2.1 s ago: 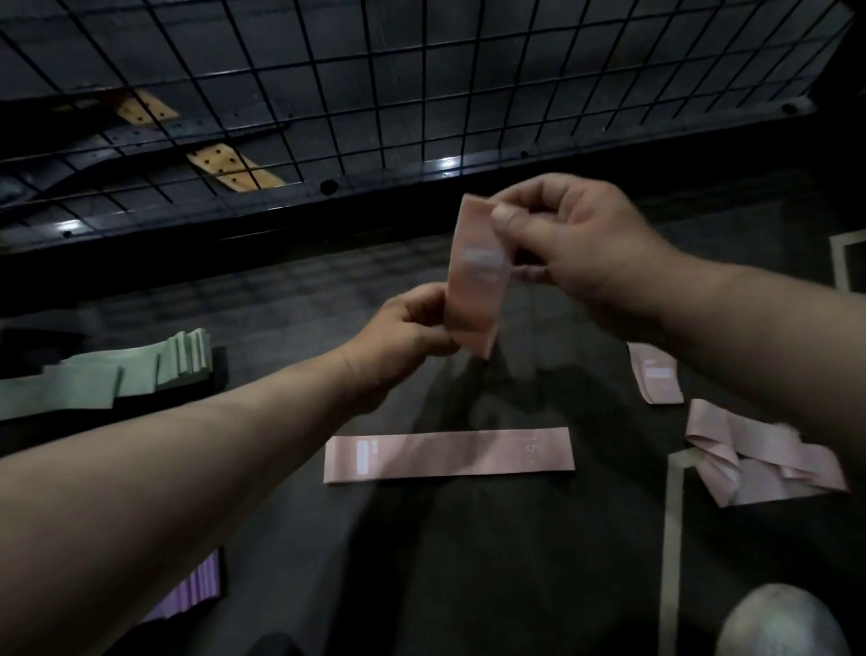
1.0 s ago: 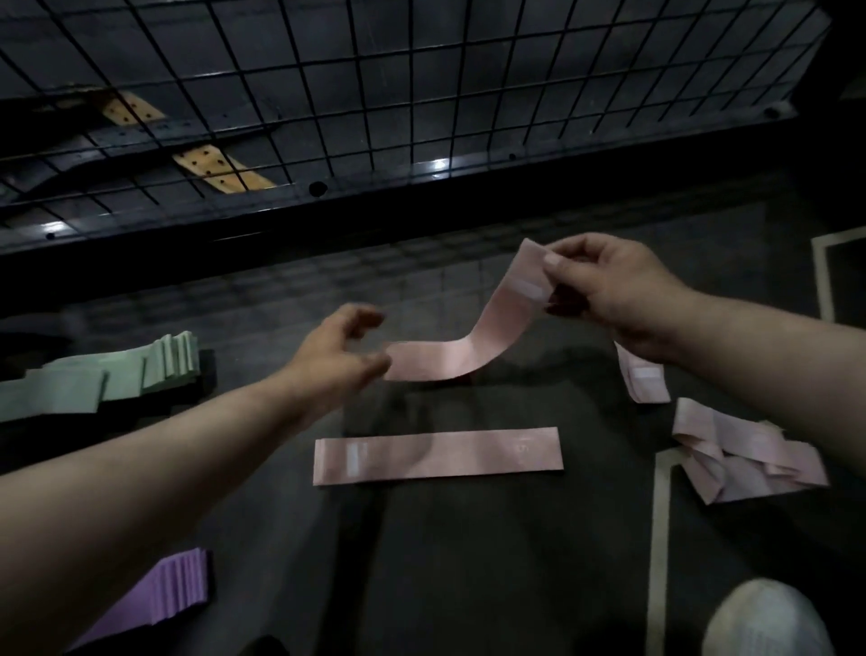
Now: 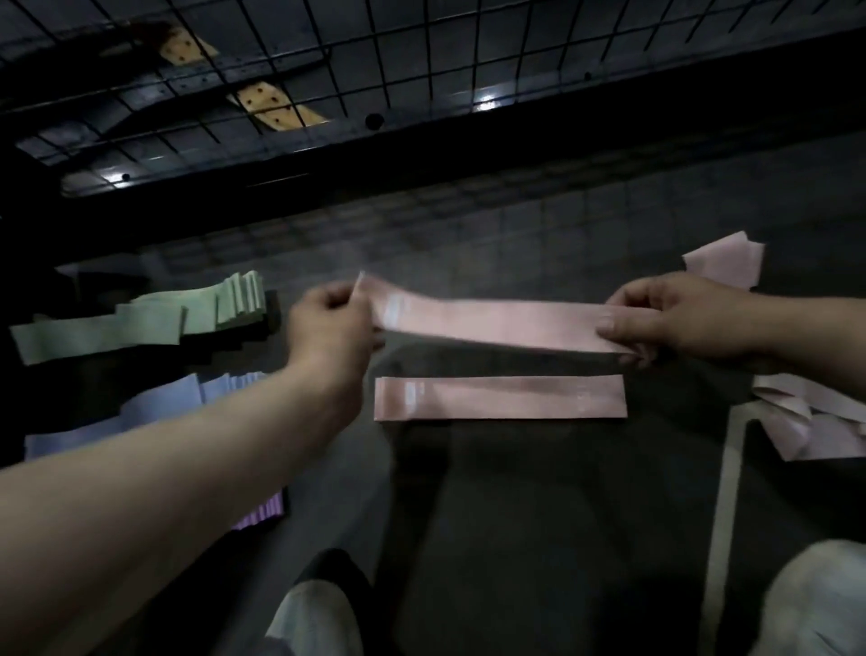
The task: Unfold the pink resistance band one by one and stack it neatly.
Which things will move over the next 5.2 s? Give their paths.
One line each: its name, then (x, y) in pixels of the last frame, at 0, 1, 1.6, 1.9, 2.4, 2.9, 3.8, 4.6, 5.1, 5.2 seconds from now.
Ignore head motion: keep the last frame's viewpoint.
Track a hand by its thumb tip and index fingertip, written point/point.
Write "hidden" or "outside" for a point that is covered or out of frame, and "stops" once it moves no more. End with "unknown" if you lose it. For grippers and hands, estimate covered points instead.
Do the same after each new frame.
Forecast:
pink resistance band: (494, 322) (498, 398) stops
pink resistance band: (727, 264) (727, 264) (727, 264) (727, 264) (727, 264) (727, 264) (727, 264) (761, 251) (681, 264) (601, 250)
left hand: (368, 290)/(380, 291) (385, 396)/(377, 388) (408, 421)/(409, 363) (370, 387)/(355, 379) (384, 393)/(376, 395) (385, 394)/(373, 394) (425, 417)/(423, 377) (488, 368)/(478, 329) (495, 268)/(529, 294) (493, 287)/(509, 307)
right hand: (596, 331)/(597, 332) (608, 396)/(616, 379) (611, 429)/(602, 368) (612, 387)/(633, 393) (615, 396)/(629, 402) (616, 394)/(631, 397) (648, 350)/(658, 323) (714, 321)/(715, 300) (506, 309)/(493, 298) (502, 341)/(477, 326)

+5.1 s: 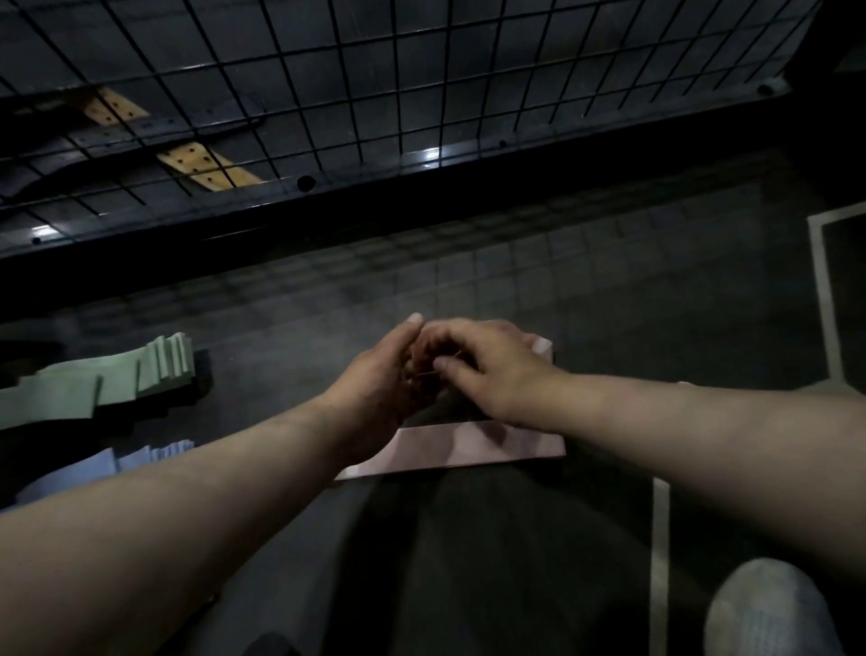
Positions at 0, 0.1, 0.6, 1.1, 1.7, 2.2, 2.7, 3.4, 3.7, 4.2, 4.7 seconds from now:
pink resistance band: (540, 350) (478, 336) (449, 358) (463, 334) (422, 297) (423, 306) (408, 400) (434, 448) stops
left hand: (423, 324)/(459, 346) (423, 341)/(441, 359) (357, 357)/(372, 365) (449, 301)/(442, 317) (420, 302)/(435, 281) (397, 250)/(416, 236) (299, 407)/(296, 396) (318, 447)/(315, 447) (326, 458)/(314, 454) (330, 496)/(339, 442) (308, 446)/(296, 439)
right hand: (436, 363)/(424, 353) (434, 395)/(409, 382) (526, 365)/(536, 326) (448, 329)/(437, 254) (490, 207)/(460, 215) (433, 346)/(420, 335) (532, 417)/(531, 411) (542, 427)/(546, 406) (540, 436)/(541, 419) (547, 462)/(533, 411) (541, 429)/(566, 431)

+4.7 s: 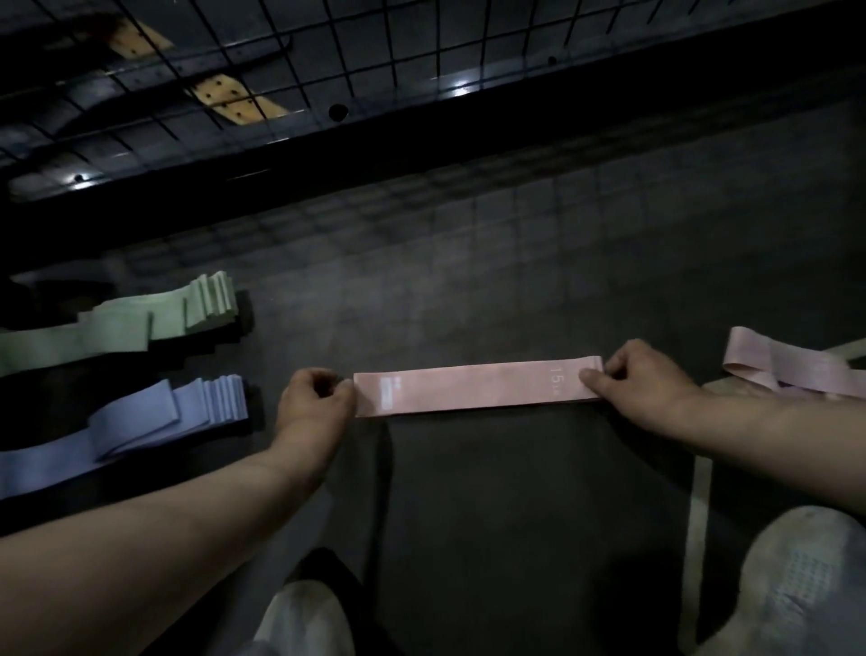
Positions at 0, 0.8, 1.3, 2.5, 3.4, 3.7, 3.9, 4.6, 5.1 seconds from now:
pink resistance band: (793, 369) (793, 369) (793, 369) (563, 162) (550, 203) (535, 247) (525, 284) (502, 312) (474, 267)
left hand: (349, 382)/(337, 376) (357, 379)/(352, 387) (355, 370)/(351, 365) (537, 253)/(500, 160) (439, 292)/(438, 273) (429, 300)/(430, 278) (425, 310)/(434, 271) (447, 325)/(465, 288) (433, 287)/(467, 196)
right hand: (583, 371)/(609, 374) (585, 376)/(611, 377) (643, 367)/(650, 338) (593, 120)/(579, 122) (692, 123)/(667, 130) (660, 180)/(639, 187) (642, 219)/(625, 229) (507, 317)/(515, 309) (514, 212)/(506, 219)

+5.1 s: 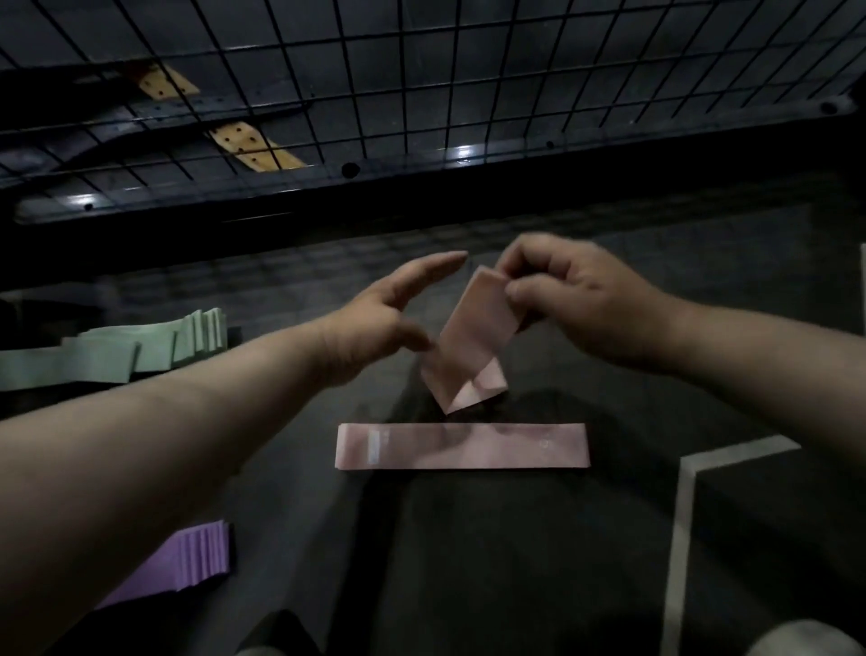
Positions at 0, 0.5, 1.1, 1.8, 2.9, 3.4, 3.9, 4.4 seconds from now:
pink resistance band: (470, 342) (535, 277) (490, 328) (475, 355) (473, 352) (474, 445) (466, 451) (466, 451)
left hand: (427, 349)/(466, 266) (426, 351)/(440, 340) (372, 357)/(402, 335) (359, 344)/(356, 343) (348, 293)/(351, 292) (348, 421)/(346, 428) (347, 445)/(342, 448) (385, 497)/(385, 419)
right hand: (509, 289)/(501, 296) (654, 196)/(638, 194) (604, 335)/(589, 333) (585, 352)/(588, 358) (535, 384)/(526, 362) (574, 439)/(579, 425) (573, 432)/(568, 424) (542, 483)/(531, 410)

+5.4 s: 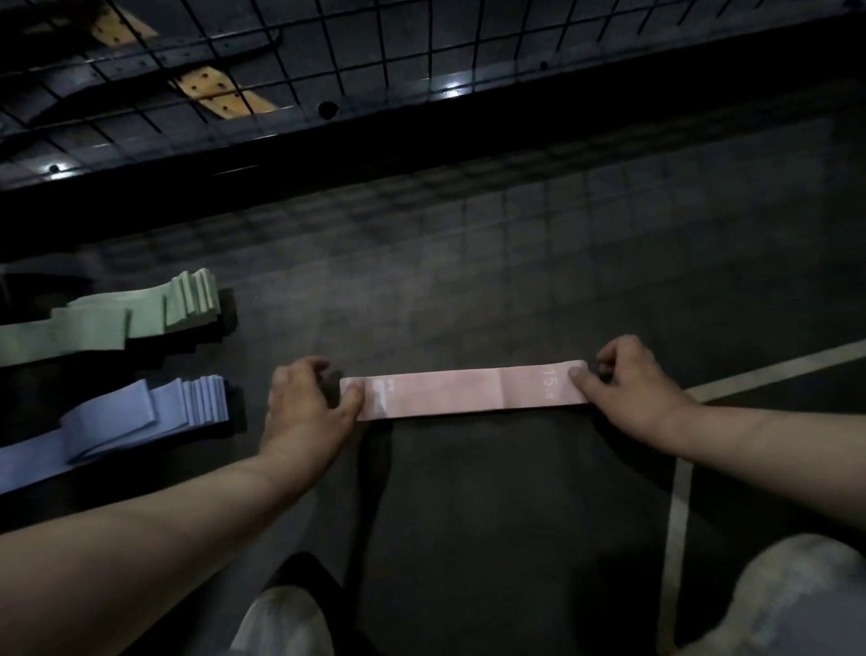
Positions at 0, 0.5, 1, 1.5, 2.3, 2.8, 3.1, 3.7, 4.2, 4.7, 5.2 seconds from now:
pink resistance band: (465, 390) (466, 389) (479, 387) (482, 390) (458, 390) (445, 393) (446, 392) hidden hidden hidden hidden
stack of pink resistance bands: (465, 392) (465, 392) (465, 392) (474, 391) (459, 391) (446, 393) (447, 392) (513, 385) (497, 391) (504, 385) (511, 384)
left hand: (355, 382)/(321, 365) (354, 384)/(327, 371) (489, 386)/(478, 351) (398, 376)/(369, 340) (366, 402)/(365, 407) (345, 399)/(345, 400) (392, 378)/(382, 380) (493, 388)/(505, 403) (489, 430)/(486, 347) (484, 409)/(484, 356) (492, 406)/(492, 335)
right hand: (571, 369)/(600, 358) (588, 378)/(609, 370) (742, 441)/(778, 408) (569, 377)/(616, 364) (469, 389)/(474, 385) (460, 397)/(460, 384) (463, 393)/(462, 381) (490, 386)/(493, 392) (508, 390)/(513, 389) (537, 378)/(562, 367) (553, 377)/(568, 378)

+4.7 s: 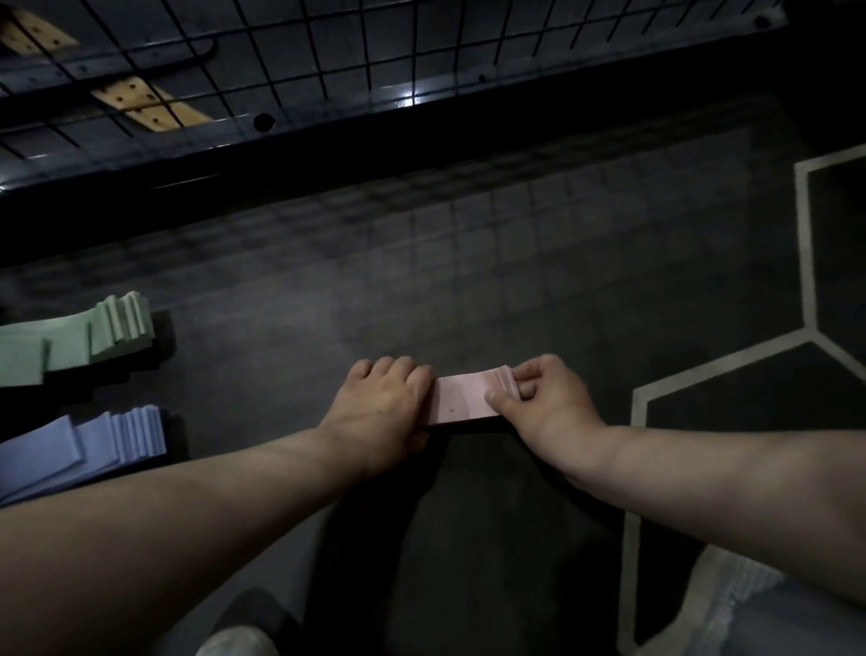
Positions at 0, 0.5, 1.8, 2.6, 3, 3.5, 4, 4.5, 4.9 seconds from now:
stack of pink resistance bands: (456, 398) (464, 396) (477, 405) (454, 405) (324, 411) (248, 474) (238, 367) (231, 302) (227, 315)
left hand: (438, 423)/(436, 369) (446, 420)/(444, 347) (443, 422)/(437, 406) (413, 425)/(407, 413) (283, 430)/(283, 410) (229, 478)/(219, 462) (214, 372)/(206, 365) (207, 310)/(200, 306) (214, 345)/(195, 329)
right hand: (489, 388)/(513, 376) (506, 386)/(521, 386) (513, 408)/(506, 369) (501, 412)/(495, 384) (381, 409)/(388, 391) (321, 456)/(323, 438) (304, 358)/(322, 338) (298, 286)/(319, 268) (303, 293)/(337, 257)

